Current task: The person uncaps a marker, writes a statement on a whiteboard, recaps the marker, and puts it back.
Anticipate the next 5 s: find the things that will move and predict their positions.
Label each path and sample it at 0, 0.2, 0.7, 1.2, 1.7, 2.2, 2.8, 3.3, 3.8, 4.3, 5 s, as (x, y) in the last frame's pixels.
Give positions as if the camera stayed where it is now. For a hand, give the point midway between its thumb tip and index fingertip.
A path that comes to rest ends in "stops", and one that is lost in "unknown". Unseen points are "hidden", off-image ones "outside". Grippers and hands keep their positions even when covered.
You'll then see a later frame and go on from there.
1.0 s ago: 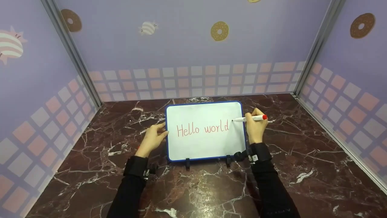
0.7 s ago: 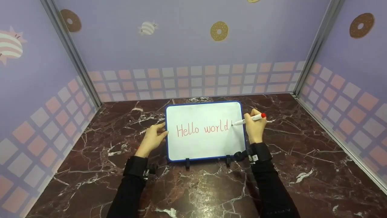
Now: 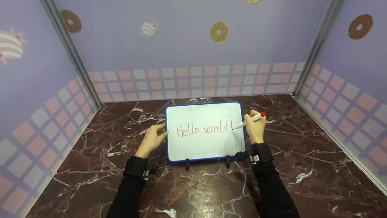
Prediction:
white marker with red end: (249, 121) (249, 121) (249, 122) (263, 116) (275, 122) (272, 123) (273, 120) (258, 116) (225, 123) (219, 125) (218, 124)
red marker cap: hidden hidden hidden hidden hidden hidden (143, 131) (181, 126) (194, 131) (200, 131) (198, 127)
left hand: (164, 125) (164, 126) (164, 126) (165, 125) (156, 122) (140, 145) (142, 131) (181, 123) (193, 128) (198, 128) (195, 124)
right hand: (248, 117) (247, 117) (247, 117) (262, 111) (272, 117) (269, 117) (270, 115) (255, 111) (224, 118) (216, 120) (210, 119)

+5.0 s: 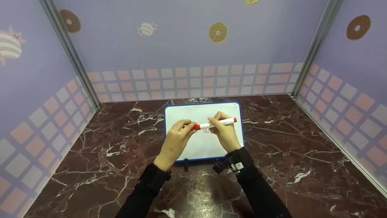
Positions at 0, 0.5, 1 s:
white marker with red end: (217, 124) (208, 117) (203, 120)
red marker cap: (197, 127) (188, 122) (189, 122)
left hand: (194, 124) (186, 119) (187, 120)
right hand: (209, 119) (209, 111) (198, 118)

